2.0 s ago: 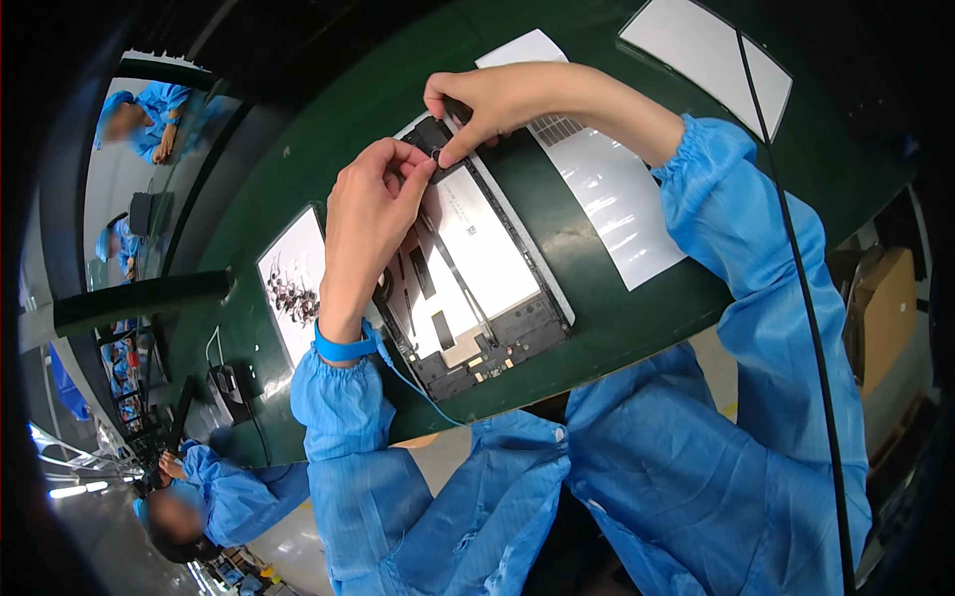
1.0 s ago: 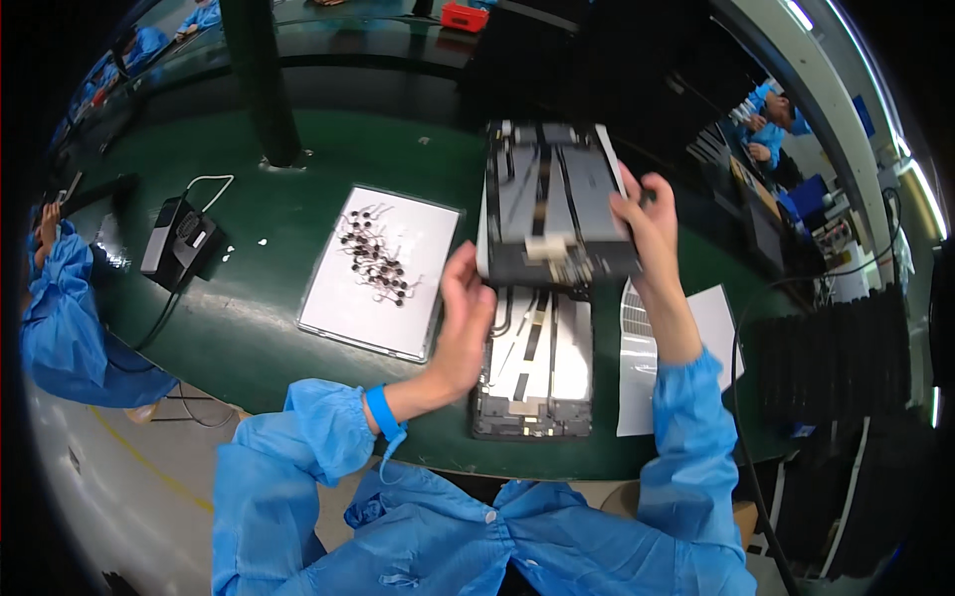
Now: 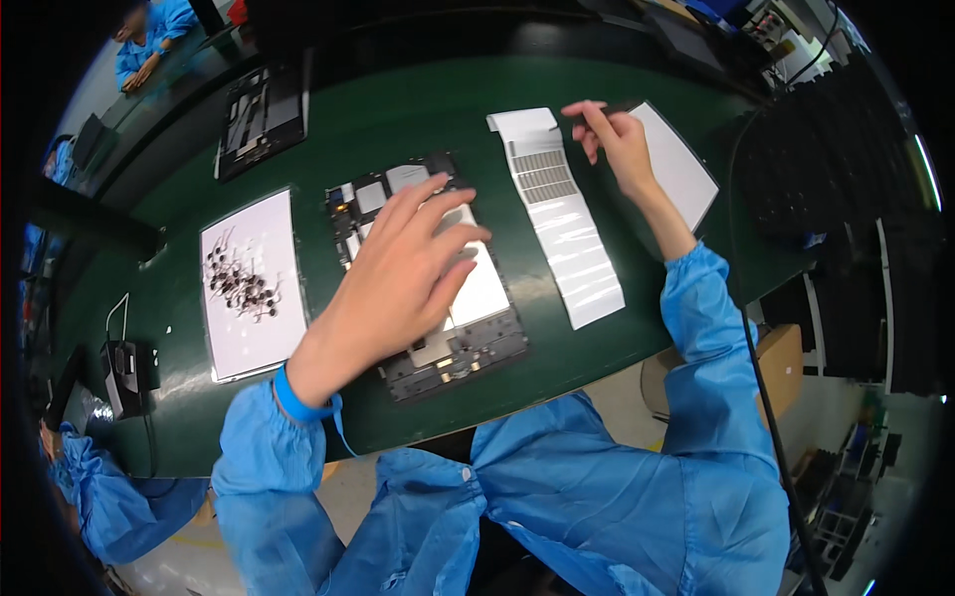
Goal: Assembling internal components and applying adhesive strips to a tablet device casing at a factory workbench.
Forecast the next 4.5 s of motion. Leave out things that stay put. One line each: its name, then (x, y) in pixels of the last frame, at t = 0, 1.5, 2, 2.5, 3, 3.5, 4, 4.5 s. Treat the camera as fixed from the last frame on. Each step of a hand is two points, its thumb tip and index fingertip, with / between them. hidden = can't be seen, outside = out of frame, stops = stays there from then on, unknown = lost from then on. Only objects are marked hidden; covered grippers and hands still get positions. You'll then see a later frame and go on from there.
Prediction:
black tweezers: (609, 110) (557, 150) (556, 150) (569, 143) (398, 139) (399, 148) (389, 149) (611, 102)
left hand: (462, 257)/(476, 230) (518, 223)/(532, 196) unknown
right hand: (581, 100)/(559, 104) (542, 154)/(533, 153) (542, 154)/(535, 155) (559, 138)/(550, 140) (379, 149)/(384, 156) (375, 157)/(383, 163) (370, 162)/(376, 166) (578, 100)/(563, 95)

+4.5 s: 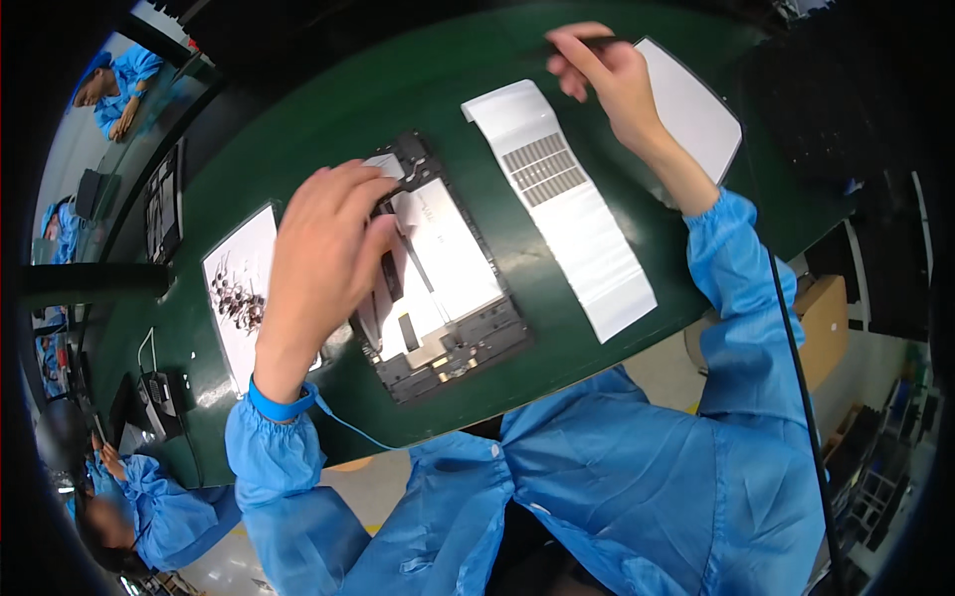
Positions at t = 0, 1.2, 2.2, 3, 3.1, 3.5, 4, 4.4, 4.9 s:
black tweezers: (594, 43) (595, 123) (589, 128) (615, 113) (589, 124) (576, 108) (589, 100) (585, 106) (589, 99)
white sheet of adhesive strips: (567, 209) (555, 227) (560, 236) (571, 208) (558, 208) stops
left hand: (381, 217)/(383, 180) (512, 146)/(507, 132) (521, 156)/(523, 138) (476, 86)/(422, 56) (488, 105)/(416, 36) (497, 167)/(530, 138) (516, 193)/(544, 167) stops
right hand: (553, 48)/(537, 44) (559, 146)/(566, 131) (555, 160)/(544, 135) (571, 150)/(596, 126) (558, 163)/(575, 135) (559, 141)/(559, 111) (571, 106)/(559, 104) (565, 115)/(556, 115) (563, 114)/(556, 114)

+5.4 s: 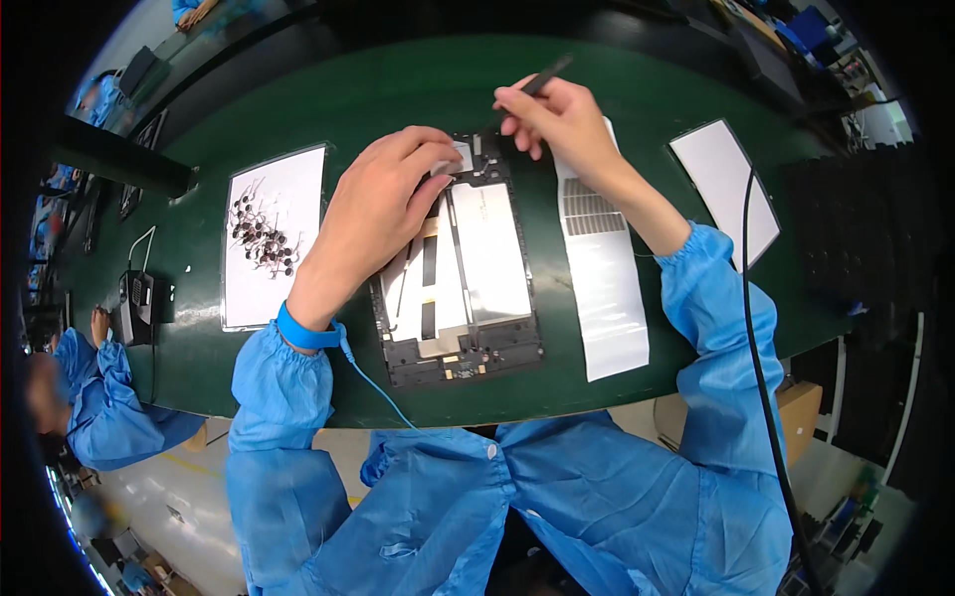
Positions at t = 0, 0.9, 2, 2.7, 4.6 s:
black tweezers: (534, 85) (505, 105) (377, 99) (297, 164) (311, 142)
small round wired component: hidden hidden (248, 205) (272, 186) (277, 191)
left hand: (450, 177)/(452, 159) (441, 182)/(454, 160) (250, 205)/(248, 205) (254, 183)/(254, 182) (268, 201)/(262, 189)
right hand: (507, 93)/(503, 105) (482, 110)/(482, 121) (348, 119)/(346, 103) (274, 198)/(263, 165) (287, 189)/(287, 152)

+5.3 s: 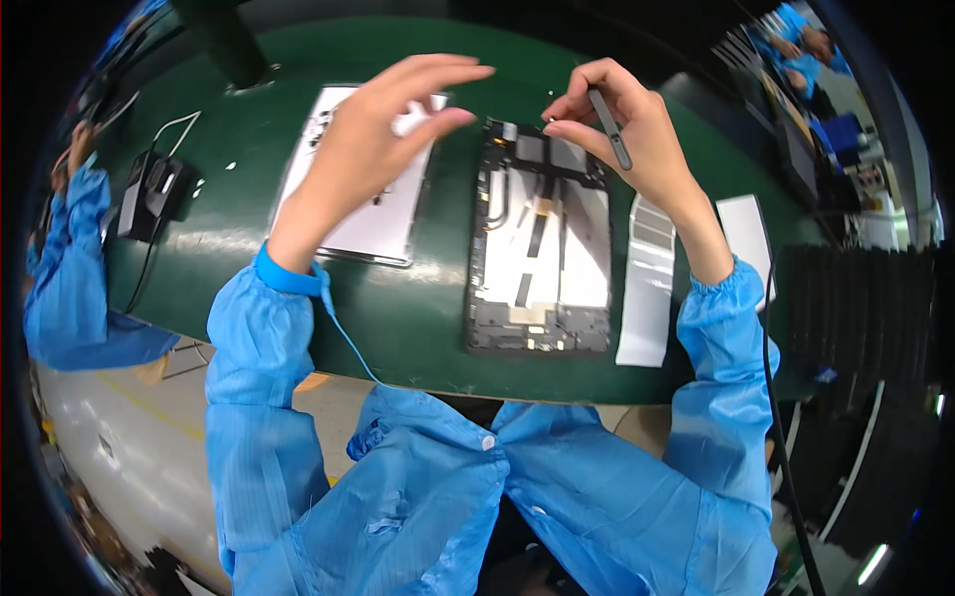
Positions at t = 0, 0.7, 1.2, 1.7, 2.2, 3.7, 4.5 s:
black tweezers: (604, 119) (639, 169) (613, 166) (613, 164) (613, 166) (600, 150) (614, 156)
small round wired component: (549, 122) (600, 171) (585, 173) (582, 174) (583, 176) (571, 171) (579, 177)
left hand: (457, 108)/(480, 74) (579, 178)/(577, 175) (574, 183)/(568, 180) (575, 185)/(568, 181) (573, 185)/(566, 180) (569, 166)/(562, 160) (573, 164)/(566, 154)
right hand: (552, 124)/(571, 96) (607, 169)/(621, 147) (582, 180)/(594, 147) (582, 175)/(594, 142) (581, 178)/(593, 144) (572, 178)/(584, 139) (582, 182)/(594, 140)

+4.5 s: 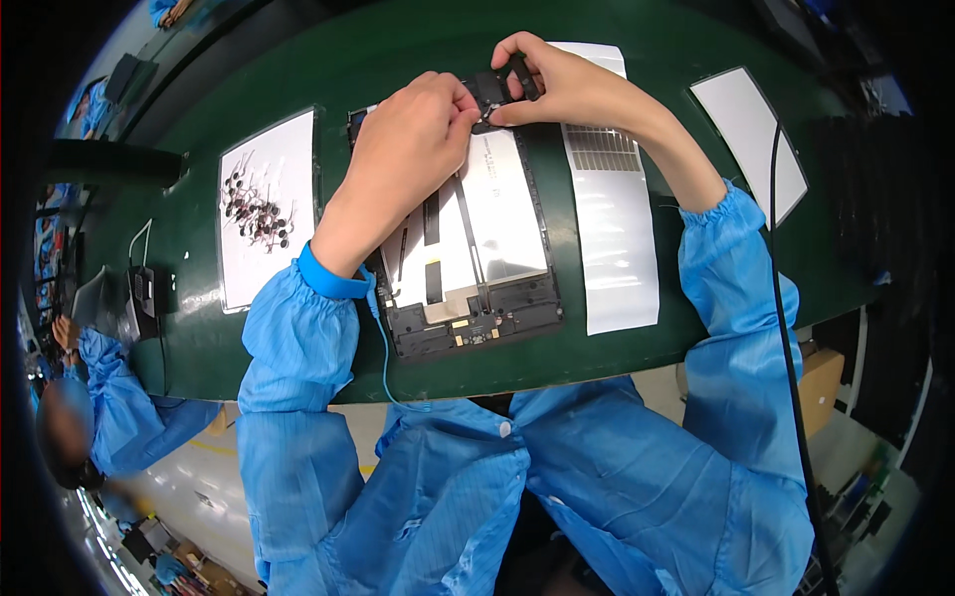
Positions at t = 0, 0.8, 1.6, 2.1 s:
open tablet casing: (463, 223) (463, 223) (286, 14) (269, 45)
black tweezers: (522, 76) (576, 100) outside (308, 20)
left hand: (465, 109)/(456, 102) (406, 180)/(374, 120) (415, 211)/(422, 164) (440, 222)/(441, 179)
right hand: (492, 122)/(496, 68) (536, 108)/(546, 88) outside (287, 28)/(305, 11)

